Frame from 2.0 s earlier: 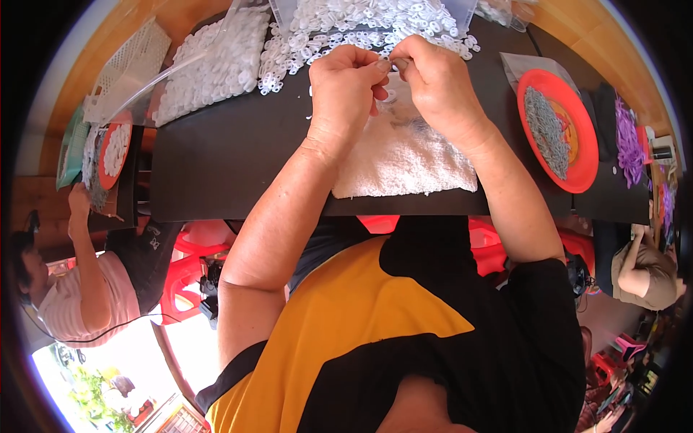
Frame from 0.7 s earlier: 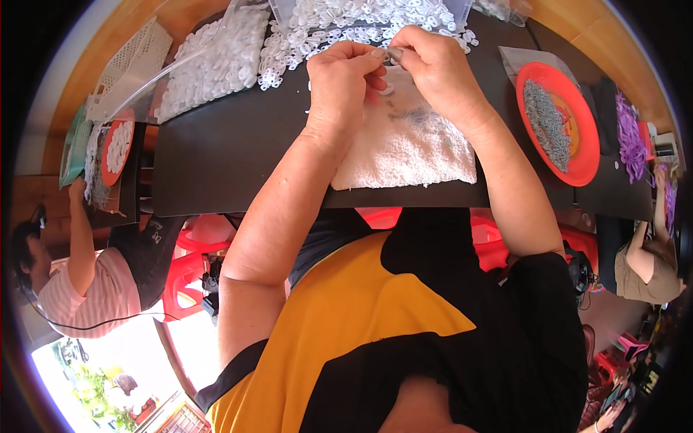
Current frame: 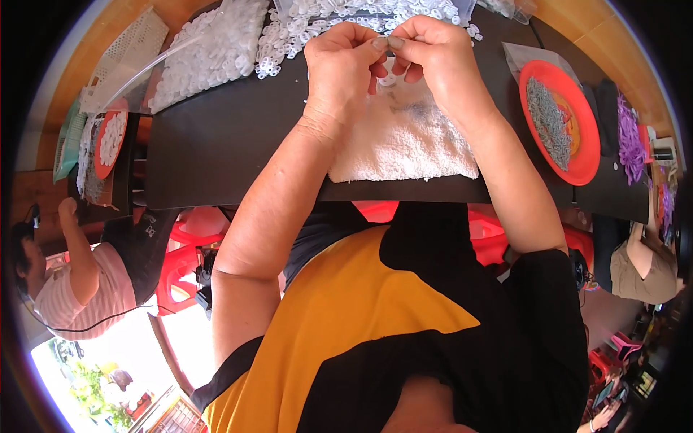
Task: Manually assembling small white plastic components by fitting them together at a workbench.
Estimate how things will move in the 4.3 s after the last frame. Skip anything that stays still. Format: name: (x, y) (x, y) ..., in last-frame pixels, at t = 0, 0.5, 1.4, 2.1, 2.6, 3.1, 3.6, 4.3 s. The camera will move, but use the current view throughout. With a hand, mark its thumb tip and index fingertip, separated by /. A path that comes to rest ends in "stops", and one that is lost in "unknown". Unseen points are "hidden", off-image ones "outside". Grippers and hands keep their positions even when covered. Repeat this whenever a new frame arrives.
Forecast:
round white plastic housing: (387, 79) (391, 62) (400, 31) (401, 33) (395, 37) (405, 45) stops
white plastic slotted insert: (387, 42) (353, 28) (384, 37) (388, 39) (392, 42) hidden hidden hidden
left hand: (382, 40)/(383, 45) (346, 27)/(351, 31) (373, 36)/(375, 41) (381, 39)/(377, 44) (387, 42)/(382, 45) (415, 59)/(404, 35) (423, 63)/(405, 35) (426, 65)/(402, 35)
right hand: (393, 41)/(388, 46) (397, 71)/(400, 70) (408, 26)/(398, 34) (410, 28)/(406, 39) (405, 34)/(399, 42) (416, 35)/(417, 54) (421, 38)/(416, 52) (421, 32)/(415, 52)

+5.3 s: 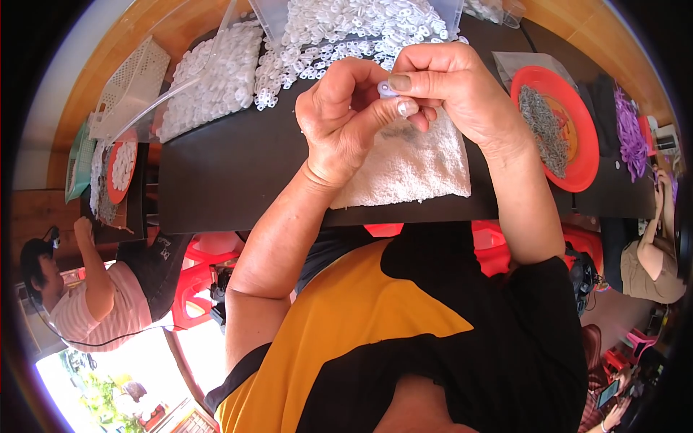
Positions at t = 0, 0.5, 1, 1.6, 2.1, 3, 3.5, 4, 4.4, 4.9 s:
round white plastic housing: (388, 89) (390, 87) (388, 86) (387, 81) (401, 79) (387, 84) (400, 60) (395, 65) (395, 70) (376, 57)
left hand: (412, 108)/(387, 81) (413, 103)/(388, 79) (406, 100)/(384, 79) (403, 92)/(384, 70) (412, 92)/(393, 76) (409, 95)/(382, 79) (399, 86)/(381, 56) (399, 86)/(381, 59) (395, 84)/(384, 64) (363, 59)/(375, 66)
right hand: (395, 81)/(407, 101) (398, 75)/(404, 92) (393, 72)/(395, 91) (393, 70)/(394, 87) (411, 68)/(408, 81) (396, 74)/(395, 88) (413, 52)/(410, 66) (409, 55)/(410, 72) (404, 57)/(400, 71) (406, 53)/(403, 68)

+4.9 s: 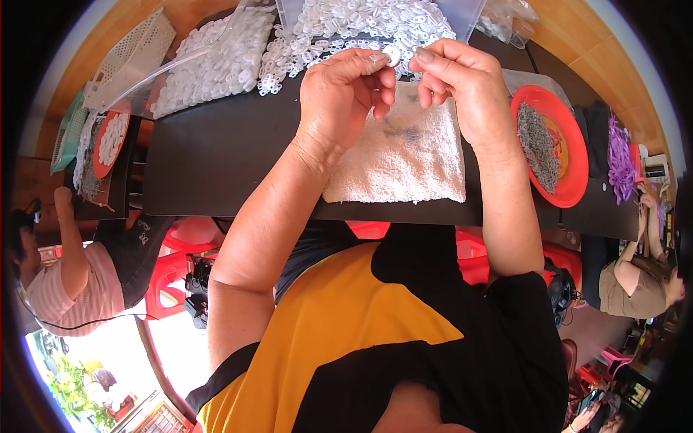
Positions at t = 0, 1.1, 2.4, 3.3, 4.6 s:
round white plastic housing: (391, 55) (400, 68) (413, 79) (401, 81) (393, 90)
left hand: (378, 55)/(388, 64) (383, 65)/(386, 60) (421, 96)/(400, 77) (406, 99)/(389, 77) (403, 104)/(387, 88)
right hand: (422, 55)/(416, 69) (419, 64)/(406, 56) (425, 62)/(419, 72) (413, 67)/(405, 81) (404, 78)/(400, 93)

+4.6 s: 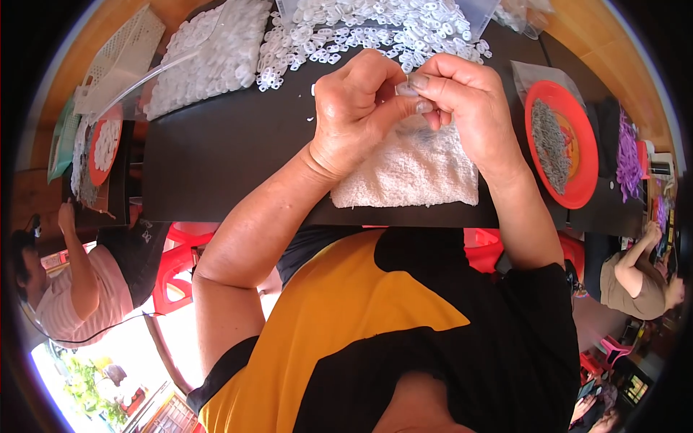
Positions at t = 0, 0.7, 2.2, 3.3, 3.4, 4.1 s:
round white plastic housing: (407, 89) (413, 83) (429, 65) (394, 61) (388, 59) hidden
left hand: (417, 103)/(400, 86) (419, 100)/(405, 73) (417, 101)/(403, 56) (380, 59)/(388, 63) (375, 56)/(382, 58) (350, 92)/(350, 83)
right hand: (419, 77)/(415, 93) (424, 72)/(421, 83) (441, 58)/(439, 73) (425, 59)/(418, 78) (426, 57)/(421, 76) (435, 51)/(429, 67)

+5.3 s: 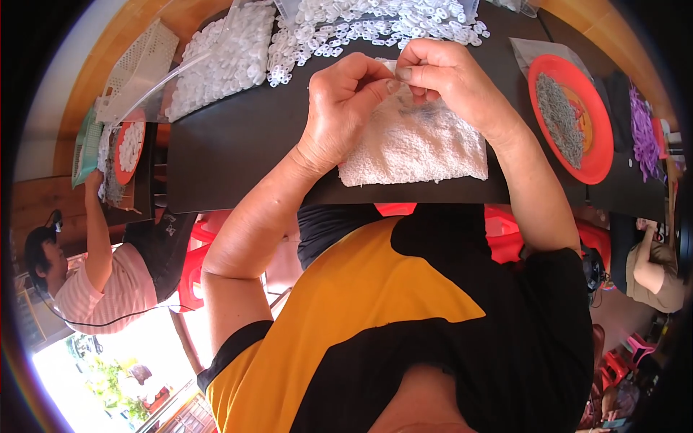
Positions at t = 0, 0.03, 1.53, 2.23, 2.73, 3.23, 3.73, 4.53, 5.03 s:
white plastic slotted insert: (320, 81) (320, 81) (320, 81) (320, 81) (320, 81) (320, 81) (320, 81) (320, 81) (345, 72)
small metal spring: (396, 78) (395, 78) (385, 62) (399, 62) (399, 64) (397, 64) (388, 78) (381, 84) (378, 88)
left hand: (391, 82)/(390, 79) (391, 82)/(390, 80) (374, 78)/(377, 81) (396, 113)/(394, 104) (385, 105)/(383, 95) (395, 111)/(389, 109) (377, 77)/(382, 80) (313, 78)/(310, 76) (324, 82)/(314, 75)
right hand: (401, 70)/(402, 80) (403, 72)/(402, 81) (398, 69)/(393, 66) (412, 65)/(410, 62) (414, 66)/(410, 63) (413, 66)/(409, 62) (404, 78)/(390, 67) (415, 69)/(409, 62) (394, 84)/(389, 80)

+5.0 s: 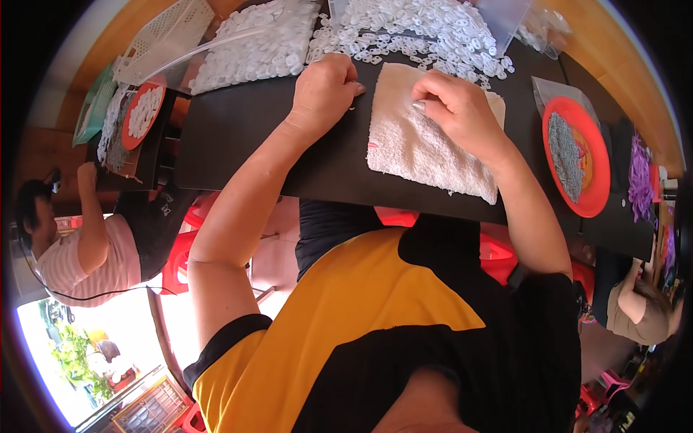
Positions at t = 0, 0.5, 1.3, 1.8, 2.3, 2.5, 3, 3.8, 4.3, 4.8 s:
white plastic slotted insert: (388, 82) (423, 80) (426, 72) (427, 77) (420, 80) (420, 81) (419, 86) stops
small metal spring: (413, 103) (431, 73) (436, 72) (435, 77) (425, 79) (428, 81) (426, 88) stops
left hand: (358, 87)/(350, 78) (422, 82)/(420, 74) (418, 73)/(421, 76) (422, 77)/(425, 81) (417, 82)/(420, 83) (417, 83)/(419, 84) (418, 87)/(418, 88) stops
right hand: (428, 103)/(424, 98) (443, 75)/(438, 71) (444, 76)/(441, 72) (444, 82)/(444, 76) (440, 86)/(433, 80) (445, 88)/(437, 79) (442, 93)/(433, 84) (438, 94)/(429, 87) stops

